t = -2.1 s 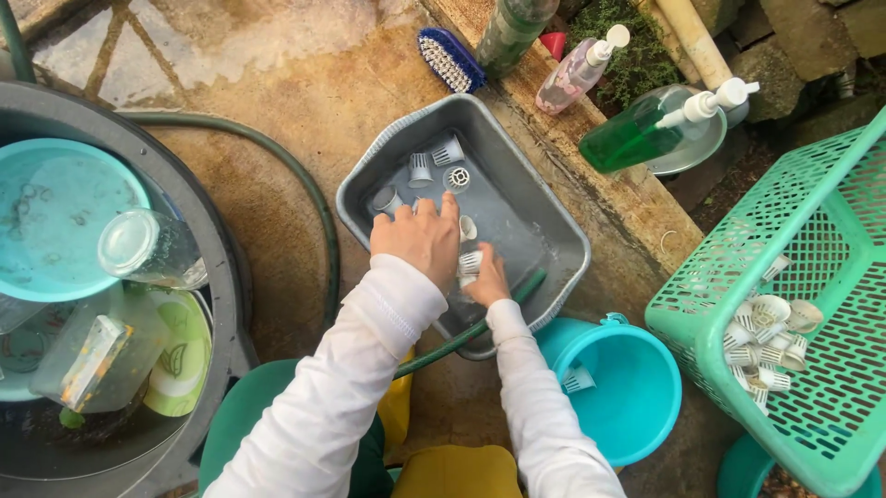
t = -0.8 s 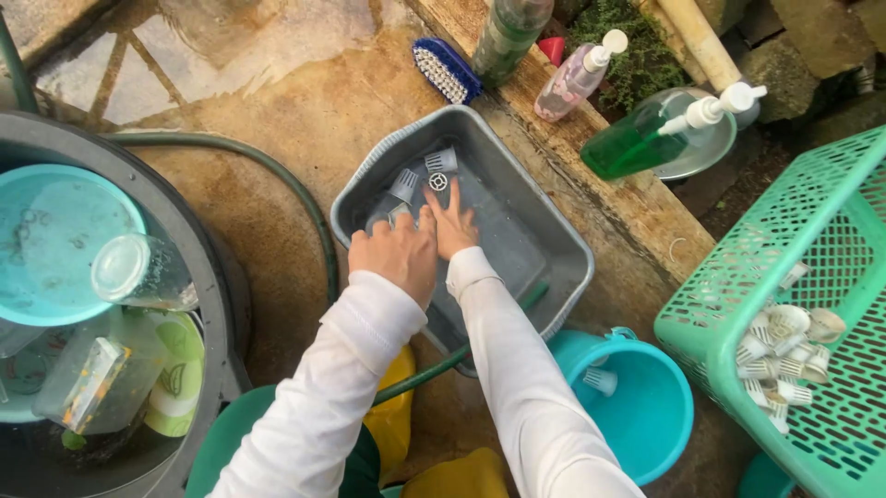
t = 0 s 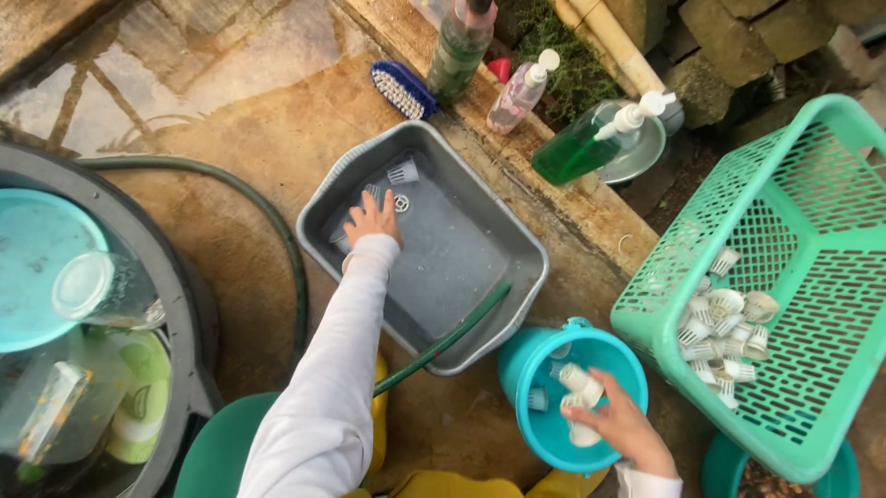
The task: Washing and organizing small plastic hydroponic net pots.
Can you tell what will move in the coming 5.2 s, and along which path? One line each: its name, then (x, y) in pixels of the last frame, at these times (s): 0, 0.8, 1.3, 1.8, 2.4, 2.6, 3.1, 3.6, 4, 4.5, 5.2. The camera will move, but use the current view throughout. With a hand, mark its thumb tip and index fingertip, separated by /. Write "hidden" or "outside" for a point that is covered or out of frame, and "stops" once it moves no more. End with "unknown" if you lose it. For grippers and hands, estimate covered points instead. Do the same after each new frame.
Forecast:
green garden hose: (446, 342) (446, 342) (446, 342) (446, 342) (460, 297) (524, 289) (588, 417) (614, 409) (586, 384) (594, 398) (595, 407)
small turquoise bucket: (574, 396) (574, 396) (574, 396) (574, 396) (576, 400) (580, 392) (600, 403) (620, 416) (646, 444) stops
handful of white net pots: (371, 202) (374, 217) (454, 263) hidden hidden hidden hidden hidden hidden hidden hidden
handful of white net pots: (403, 180) (398, 219) (480, 298) hidden hidden hidden hidden hidden hidden hidden hidden
left hand: (390, 235)/(387, 196) (385, 230)/(383, 223) (457, 314)/(459, 258) (542, 393)/(583, 330) (409, 303)/(442, 274) (462, 278)/(497, 259) (523, 381)/(562, 371) (546, 370)/(585, 362) (534, 356)/(564, 351) (540, 365)/(567, 358) (543, 376)/(571, 372)
right hand: (570, 408)/(589, 370) (397, 251)/(389, 207) (463, 325)/(479, 281) (600, 438)/(635, 401) (591, 439)/(620, 418) (592, 425)/(621, 410) (598, 432)/(638, 417) (614, 438)/(644, 415) (604, 451)/(651, 412) (616, 449)/(666, 412) (574, 378)/(566, 374)

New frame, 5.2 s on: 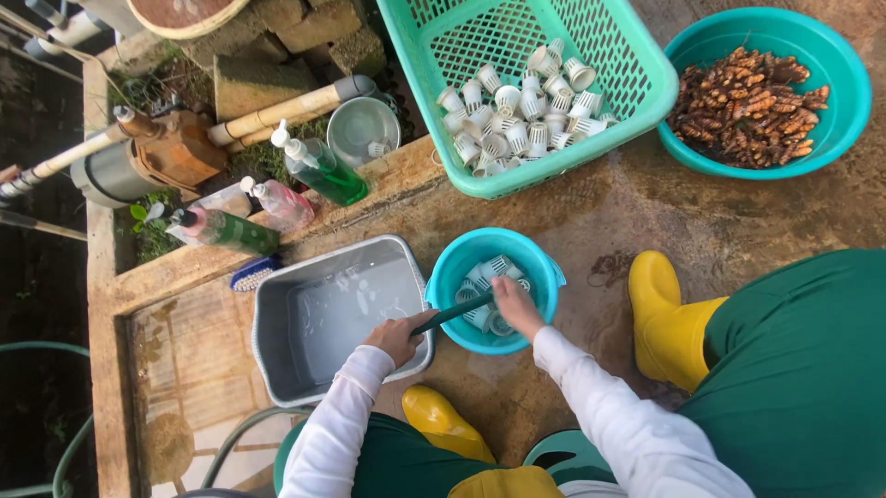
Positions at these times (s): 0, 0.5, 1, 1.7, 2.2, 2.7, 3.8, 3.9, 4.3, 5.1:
green garden hose: (438, 320) (439, 319) (435, 313) (431, 298) (439, 308) (432, 297) (436, 308) stops
left hand: (420, 337)/(437, 309) (421, 340)/(438, 309) (417, 334)/(432, 304) (412, 323)/(424, 292) (419, 328)/(433, 300) (413, 321)/(425, 290) (418, 330)/(432, 302) stops
right hand: (492, 283)/(494, 283) (498, 298)/(492, 281) stops

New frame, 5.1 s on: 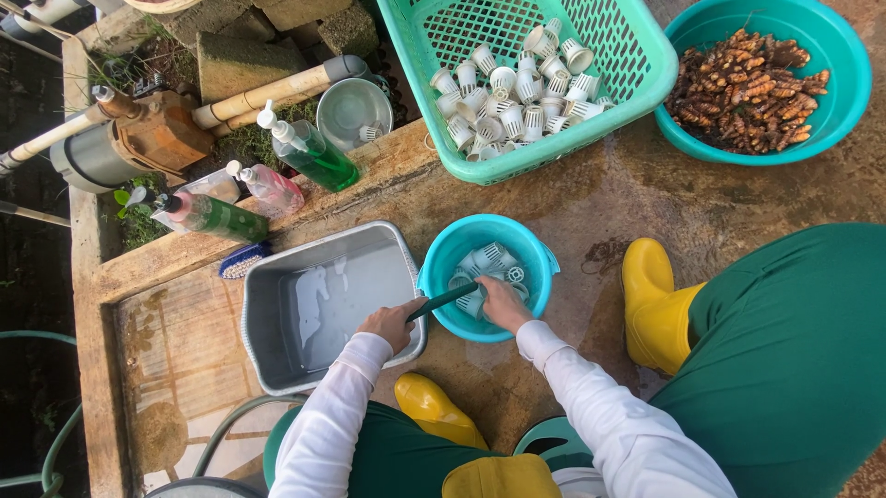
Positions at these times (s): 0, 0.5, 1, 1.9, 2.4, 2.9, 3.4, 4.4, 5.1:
green garden hose: (431, 304) (432, 305) (433, 306) (434, 308) (432, 304) (427, 295) (427, 292) (352, 306) (302, 390)
gray rectangular basin: (334, 307) (334, 307) (334, 307) (334, 307) (334, 307) (334, 307) (334, 307) (334, 307) (314, 338)
right hand: (490, 296)/(475, 278) (489, 295)/(478, 280) (490, 293)/(480, 285) (484, 297)/(476, 280) (482, 287)/(471, 272) (480, 293)/(471, 274) (494, 284)/(488, 264) (439, 338)/(433, 332) (399, 348)/(407, 335)

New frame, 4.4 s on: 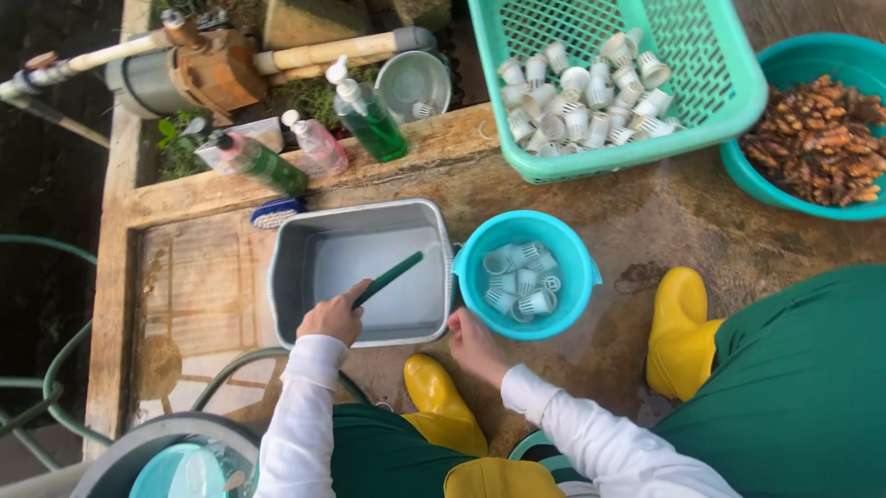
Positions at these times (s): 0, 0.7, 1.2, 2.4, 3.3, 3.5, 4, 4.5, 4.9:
green garden hose: (377, 285) (306, 361) (308, 369) (302, 395) (338, 312) (351, 307) (362, 307) (344, 316) (344, 316)
gray rectangular basin: (360, 273) (332, 311) (305, 316) (290, 284) (345, 323) stops
left hand: (361, 309)/(370, 278) (313, 301)/(322, 303) (304, 311)/(309, 306) (288, 332)/(296, 329) (314, 337)/(329, 314) (330, 338)/(343, 302) (347, 330)/(353, 323) (470, 294)/(472, 284) (508, 299)/(498, 274)
right hand: (455, 332)/(450, 326) (414, 335)/(424, 324) (319, 311)/(327, 299) (279, 339)/(280, 325) (497, 311)/(487, 302) (564, 273)/(556, 262) (505, 331)/(510, 307) (509, 281)/(502, 266) (514, 300)/(507, 265)

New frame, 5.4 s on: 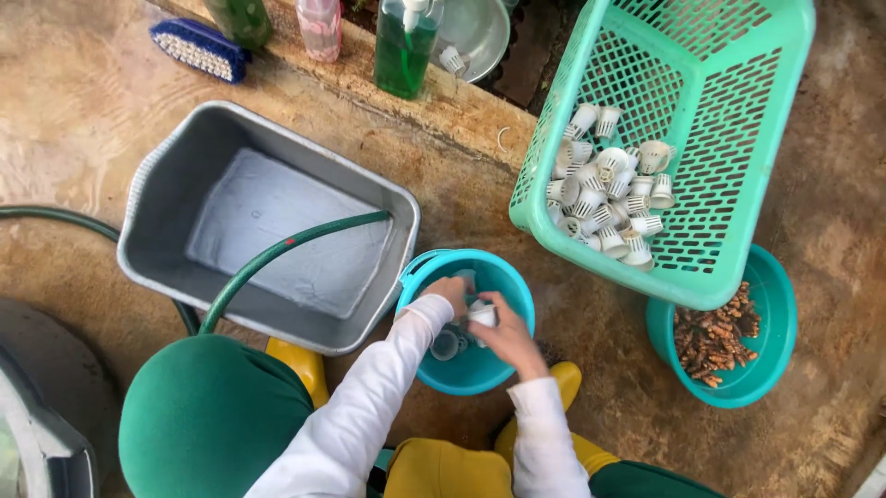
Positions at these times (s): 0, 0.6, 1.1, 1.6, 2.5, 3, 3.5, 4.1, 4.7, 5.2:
small turquoise bucket: (465, 321) (465, 321) (465, 321) (465, 321) (465, 321) (465, 321) (465, 321) (465, 321) (465, 321) (508, 340)
bunch of white net pots: (478, 311) (621, 214) hidden hidden hidden hidden hidden hidden hidden hidden
bunch of white net pots: hidden (444, 311) (450, 315) (455, 318) (722, 208) hidden hidden hidden hidden hidden
white slotted net pot: hidden hidden hidden hidden (525, 247) (525, 247) (578, 319) (517, 377) hidden hidden
white slotted net pot: hidden hidden hidden hidden hidden (470, 336) (470, 336) (482, 318) hidden hidden
left hand: (465, 311)/(470, 285) (597, 238)/(644, 210) (486, 305)/(489, 255) (447, 300)/(438, 291) (655, 197)/(667, 155) (468, 303)/(470, 293) (445, 320)/(450, 306) (502, 338)/(475, 289) (545, 268)/(534, 225) (415, 327)/(412, 304)
right hand: (474, 322)/(486, 293) (614, 295)/(623, 280) (459, 311)/(462, 290) (446, 333)/(462, 292) (713, 200)/(763, 183) (526, 265)/(515, 252) (564, 305)/(568, 306) (491, 348)/(494, 329) (576, 320)/(574, 296) (542, 348)/(523, 326)

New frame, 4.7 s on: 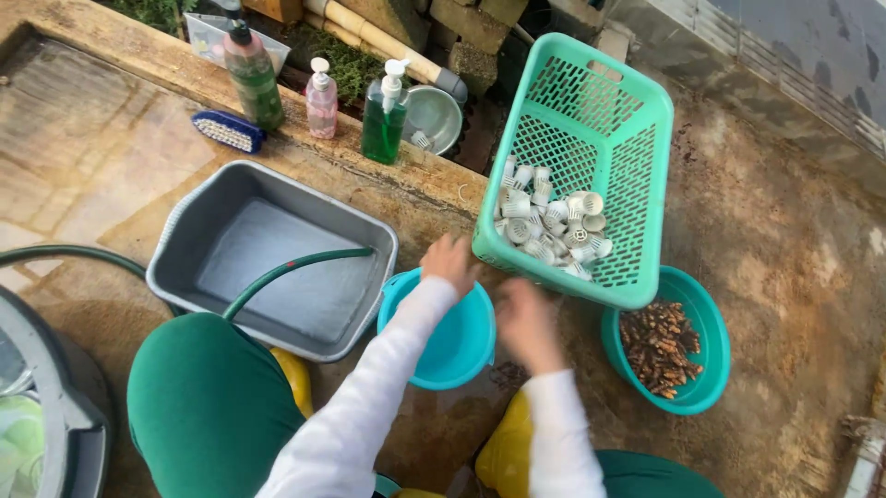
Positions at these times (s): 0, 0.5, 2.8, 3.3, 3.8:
small turquoise bucket: (440, 329) (459, 341) (468, 364) stops
left hand: (479, 269)/(467, 237) (384, 335)/(381, 315) unknown
right hand: (505, 306)/(503, 289) (487, 342)/(471, 326) (457, 385)/(467, 361) (478, 386)/(495, 365) (742, 497)/(791, 478)

